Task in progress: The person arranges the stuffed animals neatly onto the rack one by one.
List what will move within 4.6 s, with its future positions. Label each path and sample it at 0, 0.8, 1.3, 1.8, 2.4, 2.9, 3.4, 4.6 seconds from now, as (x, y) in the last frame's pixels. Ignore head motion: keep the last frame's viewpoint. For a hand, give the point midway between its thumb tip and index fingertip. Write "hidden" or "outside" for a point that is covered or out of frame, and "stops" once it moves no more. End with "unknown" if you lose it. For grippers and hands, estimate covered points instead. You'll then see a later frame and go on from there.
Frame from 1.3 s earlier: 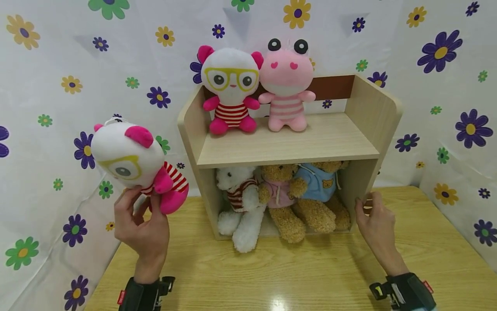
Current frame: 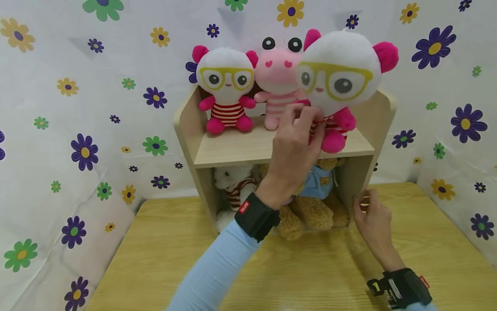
panda plush with yellow glasses: (338, 89) (339, 87) (337, 87) (335, 85) (333, 81) stops
left hand: (311, 122) (337, 114) (336, 121) (335, 121) (330, 125) (329, 124) (329, 129) unknown

